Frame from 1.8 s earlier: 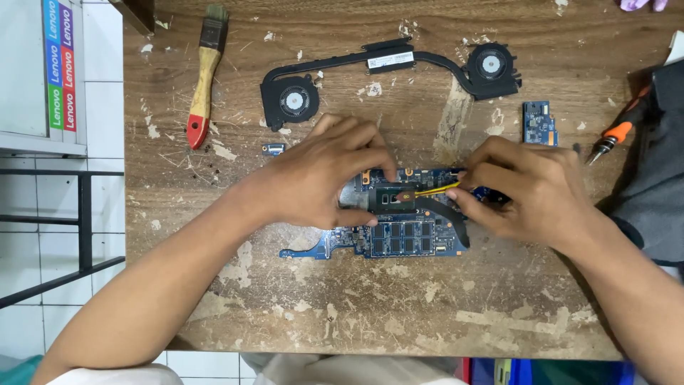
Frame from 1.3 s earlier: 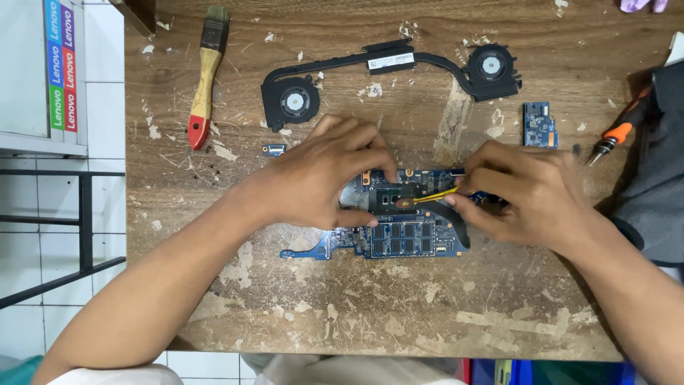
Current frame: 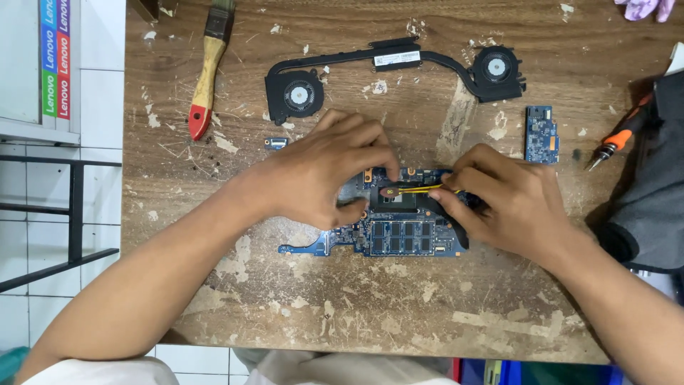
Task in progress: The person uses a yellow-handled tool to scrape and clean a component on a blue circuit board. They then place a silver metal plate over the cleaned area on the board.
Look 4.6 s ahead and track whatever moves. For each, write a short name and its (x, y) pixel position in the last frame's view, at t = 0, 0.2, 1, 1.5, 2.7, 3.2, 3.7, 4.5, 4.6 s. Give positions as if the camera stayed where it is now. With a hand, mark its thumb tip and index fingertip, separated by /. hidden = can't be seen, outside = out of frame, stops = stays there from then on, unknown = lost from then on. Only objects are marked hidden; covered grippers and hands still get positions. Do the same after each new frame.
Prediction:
yellow-handled toothbrush: (425, 189) (422, 191) (430, 197) (430, 193) (433, 197) (433, 198) (433, 199) (438, 223) (438, 234)
left hand: (365, 208)/(393, 179) (366, 207)/(391, 180) (364, 208)/(391, 180) (363, 207)/(391, 179) (373, 208)/(392, 180) (371, 216)/(389, 180) (368, 208)/(392, 180) (372, 218)/(390, 193) (373, 217)/(390, 192)
right hand: (433, 194)/(456, 192) (426, 194)/(452, 195) (430, 195)/(459, 204) (431, 193)/(458, 201) (435, 197)/(457, 195) (436, 204)/(464, 202) (435, 202)/(461, 201) (434, 229)/(448, 201) (425, 246)/(439, 206)

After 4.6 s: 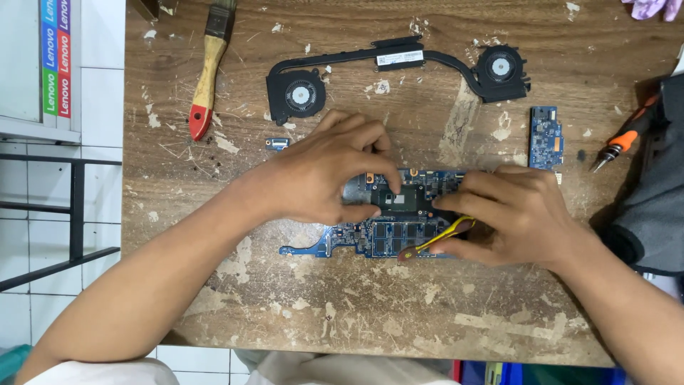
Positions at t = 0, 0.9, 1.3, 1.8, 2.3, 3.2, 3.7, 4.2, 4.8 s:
yellow-handled toothbrush: (440, 236) (440, 238) (437, 239) (436, 238) (437, 238) (433, 236) (435, 263) stops
left hand: (374, 219)/(392, 194) (378, 223)/(375, 194) (377, 223)/(372, 194) (377, 221)/(374, 193) (379, 222)/(373, 194) (390, 220)/(377, 191) (387, 221)/(383, 188) (389, 221)/(381, 194) (383, 218)/(367, 199)
right hand: (427, 248)/(442, 207) (421, 237)/(427, 192) (423, 237)/(423, 189) (425, 240)/(428, 190) (424, 240)/(427, 190) (420, 238)/(427, 192) (425, 232)/(406, 218) (420, 239)/(409, 217) (416, 252)/(418, 215)

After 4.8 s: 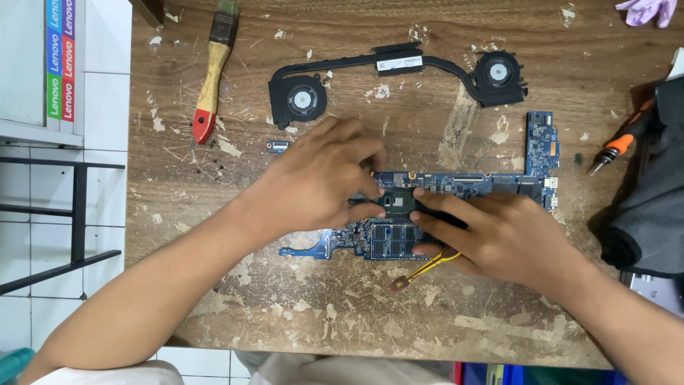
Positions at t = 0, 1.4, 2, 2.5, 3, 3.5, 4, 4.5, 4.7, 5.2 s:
yellow-handled toothbrush: (431, 264) (439, 262) (454, 263) (465, 271) (484, 271) (460, 239) (458, 232) (456, 232) (454, 232) (444, 229)
left hand: (383, 220)/(368, 202) (377, 203)/(376, 191) (375, 203)/(373, 192) (379, 203)/(371, 193) (381, 201)/(373, 194) (392, 224)/(401, 198) (385, 223)/(400, 195) (375, 215)/(402, 194) stops
right hand: (416, 254)/(418, 218) (424, 247)/(428, 213) (438, 250)/(445, 222) (447, 246)/(448, 223) (465, 218)/(463, 222) (459, 215)/(436, 200) (461, 247)/(438, 206) (461, 256)/(435, 202) (453, 261)/(428, 201) (443, 258)/(426, 190)

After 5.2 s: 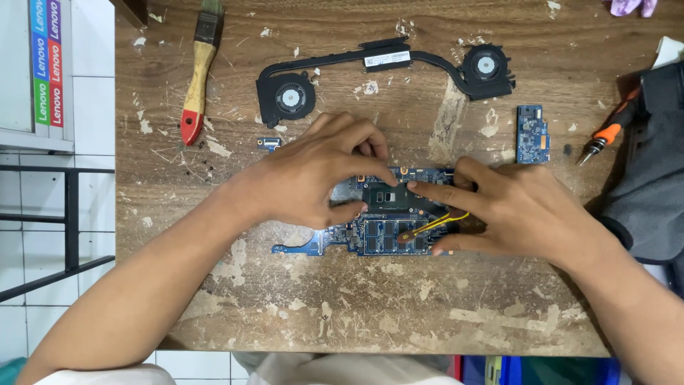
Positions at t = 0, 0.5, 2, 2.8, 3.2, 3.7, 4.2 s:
yellow-handled toothbrush: (436, 224) (435, 223) (445, 236) (443, 251) (436, 265) stops
left hand: (365, 212)/(392, 185) (369, 220)/(392, 185) (369, 204)/(393, 183) (381, 208)/(387, 190) (384, 209)/(386, 191) (369, 217)/(368, 195) (354, 208)/(367, 192)
right hand: (436, 252)/(417, 185) (434, 250)/(419, 186) (433, 246)/(421, 185) (424, 244)/(417, 196) (418, 256)/(407, 212) stops

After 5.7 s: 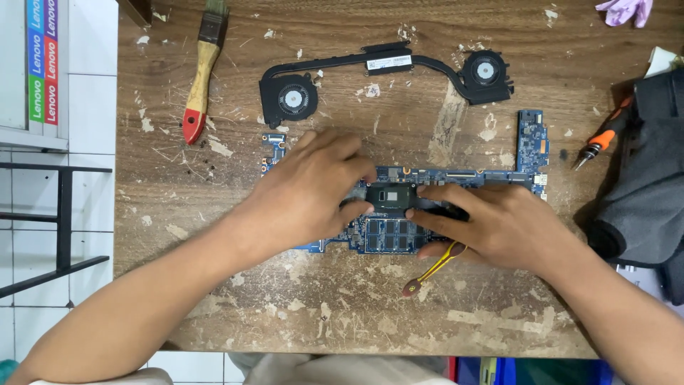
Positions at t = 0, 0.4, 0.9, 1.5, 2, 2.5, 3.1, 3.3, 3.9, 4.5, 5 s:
left hand: (367, 218)/(366, 185) (377, 203)/(371, 194) (373, 195)/(364, 194) (372, 201)/(366, 192) (373, 211)/(372, 184) (369, 213)/(381, 188) (370, 212)/(397, 185) (369, 216)/(390, 186) (372, 214)/(371, 190) (369, 214)/(370, 189) (370, 208)/(369, 190)

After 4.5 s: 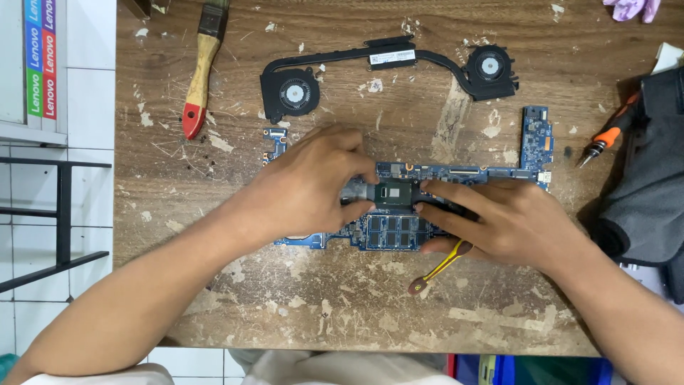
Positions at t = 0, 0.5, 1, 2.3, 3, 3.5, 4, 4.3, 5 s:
yellow-handled toothbrush: (445, 264) (441, 261) (443, 260) (442, 261) (445, 258) (435, 189) (431, 191) (430, 195) (424, 192)
left hand: (370, 211)/(371, 186) (371, 205)/(370, 186) (370, 209)/(368, 188) (365, 211)/(364, 190) (371, 182)/(370, 177) (379, 161)/(372, 161) (370, 197)/(382, 174) (368, 192)/(378, 175) (360, 185)/(380, 174)
right hand: (423, 248)/(426, 209) (422, 248)/(420, 209) (422, 251)/(418, 207) (422, 250)/(416, 206) (423, 237)/(427, 202) (446, 195)/(449, 179) (445, 192)/(445, 188) (442, 198)/(444, 195) (436, 194)/(440, 196)

